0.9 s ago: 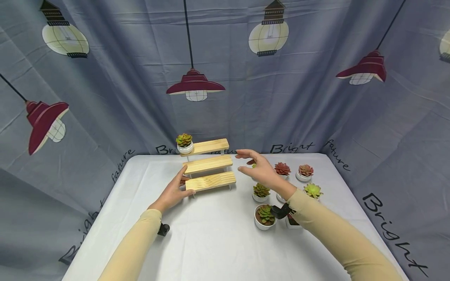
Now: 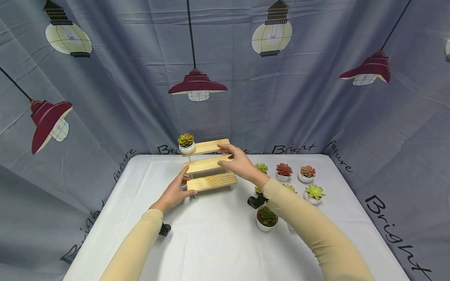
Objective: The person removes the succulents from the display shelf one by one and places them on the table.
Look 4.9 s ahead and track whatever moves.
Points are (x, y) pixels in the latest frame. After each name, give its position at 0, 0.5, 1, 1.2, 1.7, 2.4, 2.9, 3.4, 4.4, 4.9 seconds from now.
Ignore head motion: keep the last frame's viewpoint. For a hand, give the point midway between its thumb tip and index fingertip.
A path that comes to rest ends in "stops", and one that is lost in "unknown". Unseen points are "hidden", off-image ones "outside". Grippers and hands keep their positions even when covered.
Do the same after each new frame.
right hand: (222, 153) (214, 150) (208, 149) (206, 148) (202, 146) (196, 145) (193, 146) stops

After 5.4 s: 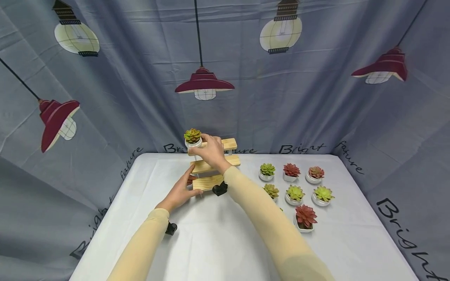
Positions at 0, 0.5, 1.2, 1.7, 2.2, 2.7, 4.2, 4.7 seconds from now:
yellow-green succulent in round white pot: (193, 139) (198, 137) (219, 140) (244, 146) (273, 155) (306, 170) (338, 220) (337, 221)
right hand: (199, 142) (204, 140) (225, 143) (250, 149) (282, 158) (314, 173) (346, 223) (346, 225)

